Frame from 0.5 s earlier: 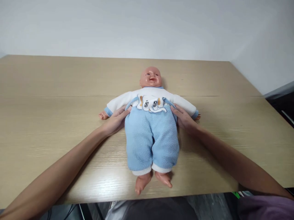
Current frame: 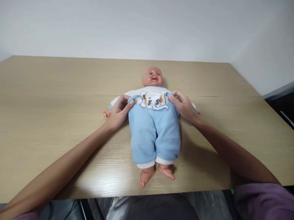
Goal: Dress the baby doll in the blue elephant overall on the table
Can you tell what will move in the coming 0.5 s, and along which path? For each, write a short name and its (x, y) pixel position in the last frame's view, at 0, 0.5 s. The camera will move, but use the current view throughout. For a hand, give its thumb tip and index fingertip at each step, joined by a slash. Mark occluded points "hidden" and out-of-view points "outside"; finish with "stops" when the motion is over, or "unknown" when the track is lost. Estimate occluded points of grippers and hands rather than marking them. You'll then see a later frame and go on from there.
left hand: (134, 101)/(132, 104) (129, 106)/(128, 105)
right hand: (166, 94)/(169, 100) (126, 102)/(125, 103)

